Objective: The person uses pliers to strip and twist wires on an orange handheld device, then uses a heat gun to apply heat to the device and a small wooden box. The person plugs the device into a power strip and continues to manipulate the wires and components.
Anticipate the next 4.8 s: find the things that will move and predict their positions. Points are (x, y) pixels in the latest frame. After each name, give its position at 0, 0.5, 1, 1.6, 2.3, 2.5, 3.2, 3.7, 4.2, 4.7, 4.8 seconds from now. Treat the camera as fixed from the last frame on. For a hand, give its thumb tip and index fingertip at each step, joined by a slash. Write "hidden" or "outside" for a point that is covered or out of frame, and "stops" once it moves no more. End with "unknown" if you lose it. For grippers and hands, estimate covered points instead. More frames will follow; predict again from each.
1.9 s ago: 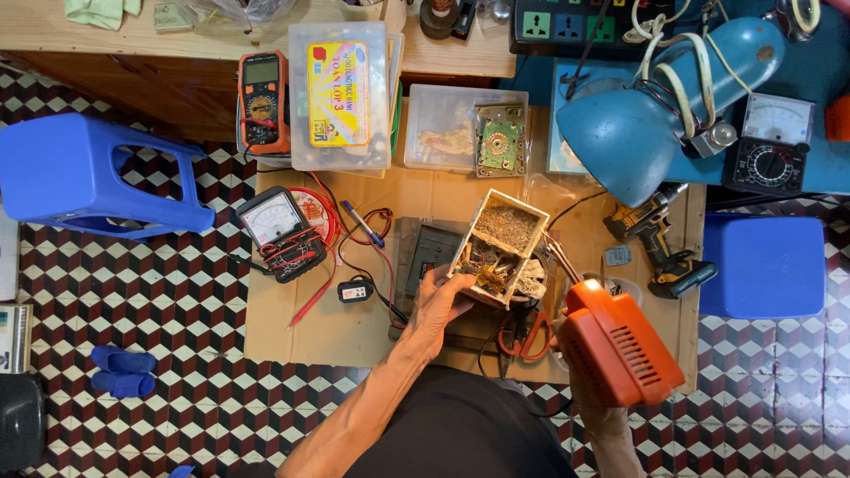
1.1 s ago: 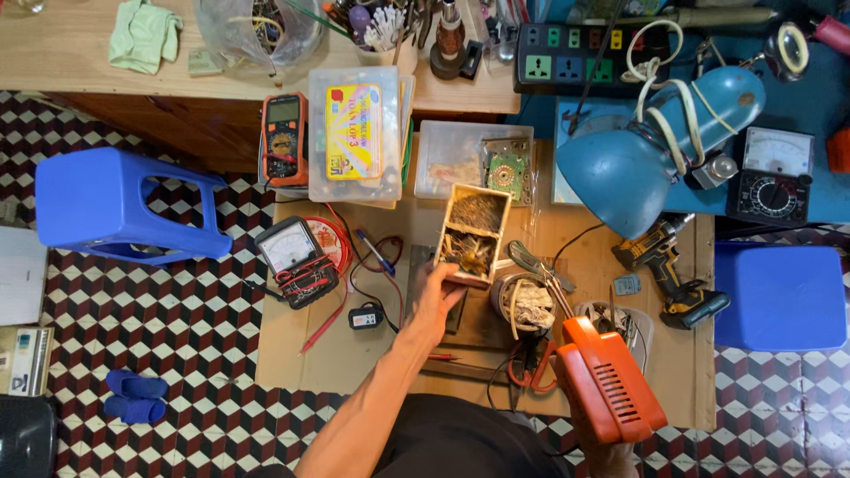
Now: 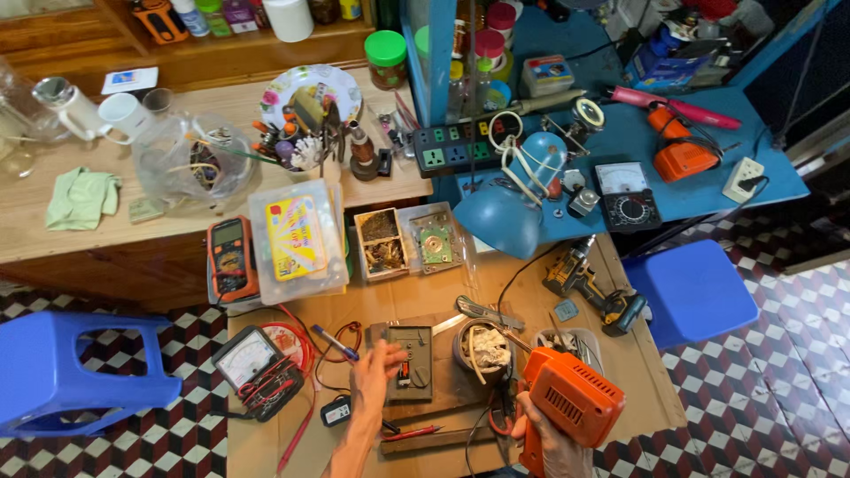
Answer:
orange soldering gun with copper tip: (571, 396) (505, 361) (488, 344) stops
left hand: (386, 342)/(391, 341) (403, 405)/(394, 385) (459, 366)/(450, 346) (618, 374)/(610, 361) (622, 314)/(619, 319) (595, 309)/(580, 300) (665, 245)/(648, 231) (650, 241)/(631, 235) (667, 237)/(651, 226) (630, 261)/(612, 255) (625, 265)/(610, 260)
right hand: (532, 397)/(531, 390) (534, 381)/(538, 353) (510, 367)/(514, 318) (662, 389)/(656, 396) (683, 336)/(671, 328) (668, 330)/(681, 281) (729, 137)/(726, 123) (645, 66)/(637, 48) (688, 176)/(672, 163) (667, 247)/(643, 229) (670, 252)/(644, 234)

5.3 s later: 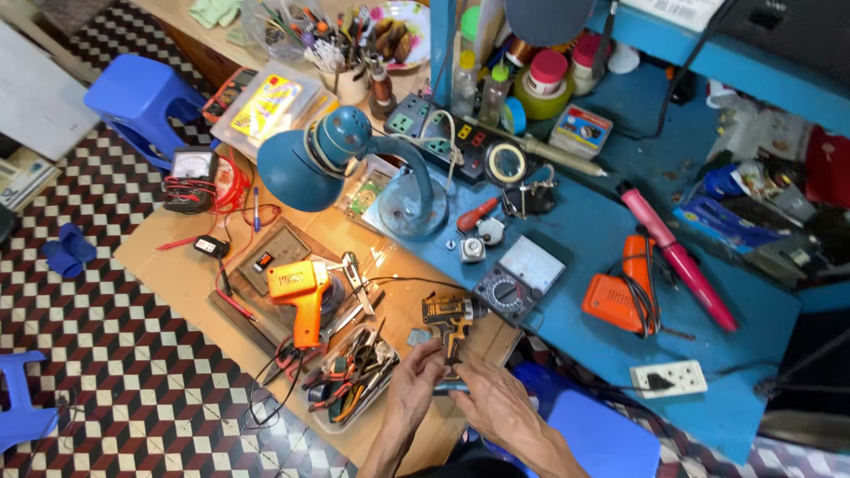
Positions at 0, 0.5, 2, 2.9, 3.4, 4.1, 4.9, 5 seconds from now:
red-orange soldering gun with black cord: (624, 292) (624, 292) (624, 292) (624, 292) (624, 292) (618, 291) (574, 252) (541, 252)
left hand: (438, 362)/(439, 342) (419, 381)/(425, 363) (291, 401)/(296, 388) (416, 398)/(412, 363) (495, 373)/(484, 336) (508, 356)/(495, 327) (589, 275)/(563, 258) (561, 264)/(537, 251)
right hand: (454, 396)/(459, 375) (438, 422)/(441, 394) (328, 472)/(349, 446) (583, 431)/(619, 429) (664, 389)/(707, 372) (610, 271)/(646, 268) (607, 237)/(599, 219) (588, 253)/(574, 248)

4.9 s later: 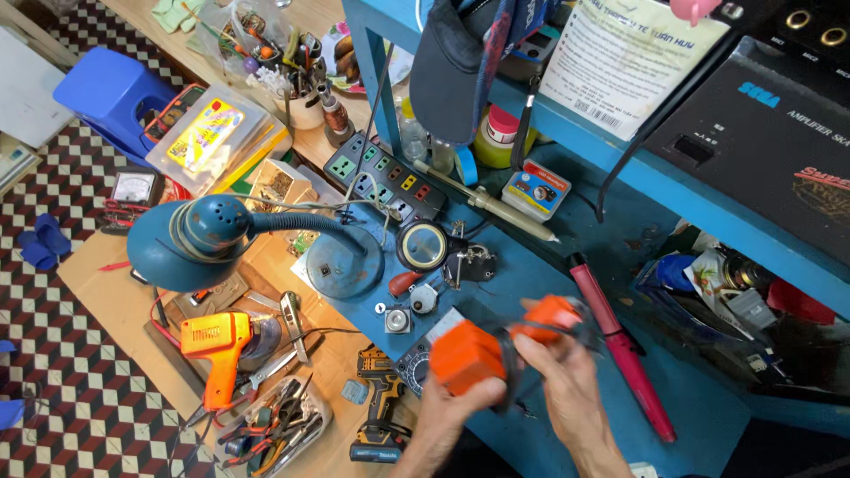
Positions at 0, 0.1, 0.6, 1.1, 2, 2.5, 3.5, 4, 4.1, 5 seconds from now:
red-orange soldering gun with black cord: (491, 349) (457, 344) (436, 383) (458, 392) (458, 385) (458, 381) (422, 382) (413, 430) (402, 440) outside
small clear bottle with green cap: (440, 142) (440, 142) (440, 142) (440, 142) (440, 142) (416, 144) (448, 144) stops
round blue tin with colorful lid: (466, 165) (466, 165) (466, 165) (482, 165) (495, 167) stops
left hand: (497, 386)/(482, 351) (467, 372)/(453, 342) (450, 413)/(418, 371) (470, 417)/(436, 380) (458, 409)/(431, 377) (464, 406)/(438, 375) (433, 410)/(406, 383) (419, 447)/(403, 407) (407, 461)/(395, 420) outside
right hand: (524, 342)/(525, 312) (505, 354)/(497, 339) (472, 187)/(489, 164) (491, 159)/(501, 156) (442, 146)/(450, 118) (422, 164)/(432, 140) (483, 211)/(486, 202) (487, 417)/(494, 384) (488, 450)/(486, 422) outside

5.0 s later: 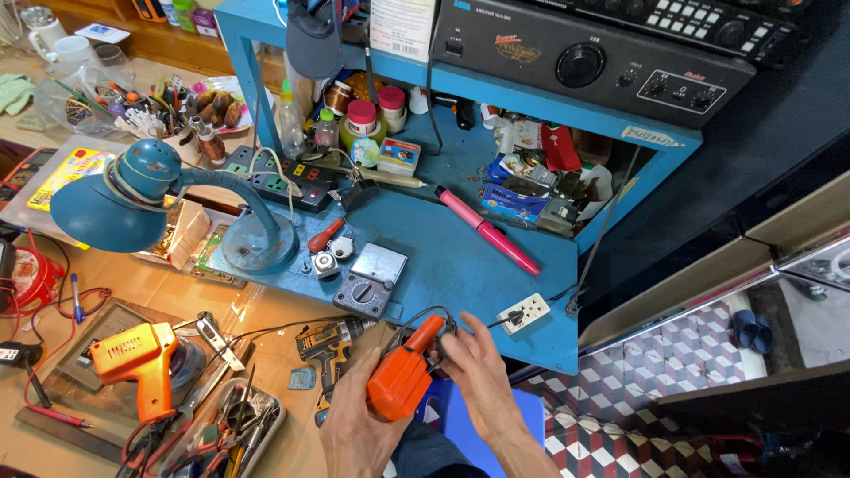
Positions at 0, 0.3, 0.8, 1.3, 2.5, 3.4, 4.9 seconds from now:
red-orange soldering gun with black cord: (404, 373) (415, 394) (321, 341) (258, 350) (299, 434) outside (472, 282)
left hand: (411, 398)/(375, 352) (414, 424)/(393, 351) (327, 360)/(302, 336) (264, 365)/(251, 355) (290, 445)/(276, 421) outside outside
right hand: (448, 341)/(455, 325) (487, 316)/(493, 304) (505, 455)/(483, 456) (526, 436)/(519, 444) (437, 363)/(426, 370) outside (439, 284)/(436, 295)

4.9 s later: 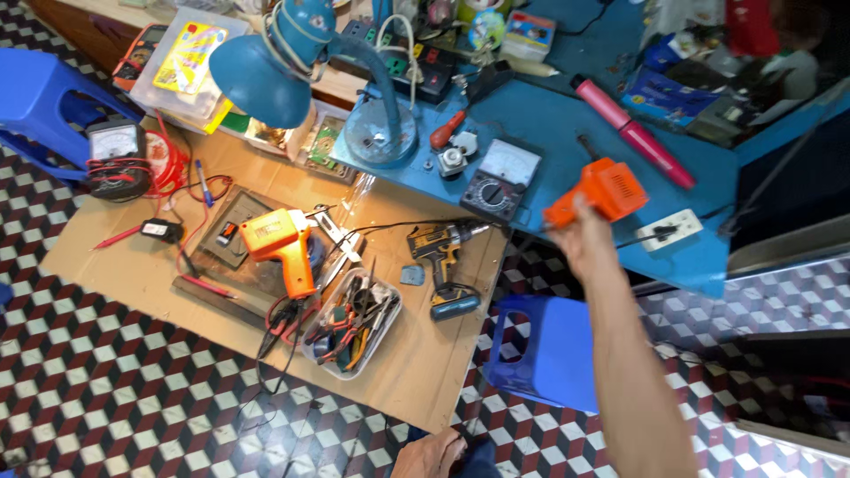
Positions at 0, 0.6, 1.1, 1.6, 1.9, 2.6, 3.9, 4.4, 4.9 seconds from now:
left hand: (460, 442)/(455, 441) (497, 420)/(512, 423) (381, 333)/(391, 343) (480, 408)/(471, 420) (456, 388)/(453, 384) (460, 386)/(458, 385) (325, 372)/(327, 376) (304, 341)/(307, 334) (284, 353)/(288, 339)
right hand: (582, 189)/(571, 202) (496, 439)/(476, 468) outside outside (744, 235)/(733, 234) (685, 228)/(687, 230) unknown

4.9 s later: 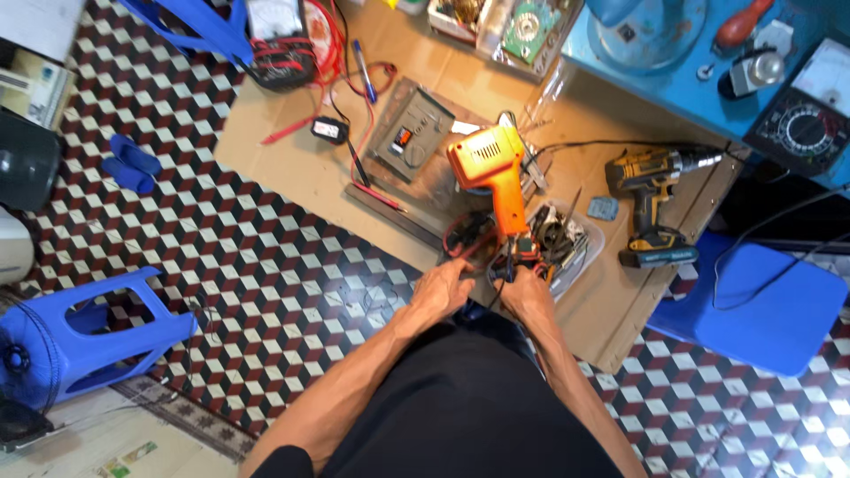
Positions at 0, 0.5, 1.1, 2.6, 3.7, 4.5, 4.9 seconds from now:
blue spool of solder wire: hidden (545, 296) (469, 264) (443, 214) (620, 171) hidden hidden
left hand: (472, 281)/(470, 265) (454, 289)/(452, 276) (483, 306)/(493, 225) (463, 215)/(461, 226) (665, 132)/(649, 174) (594, 166)/(592, 173) (577, 174)/(573, 178)
right hand: (493, 275)/(509, 278) (542, 294)/(542, 298) (505, 311)/(521, 283) (546, 158)/(554, 161) (735, 120)/(715, 120) (755, 105)/(704, 117) (713, 104)/(681, 131)

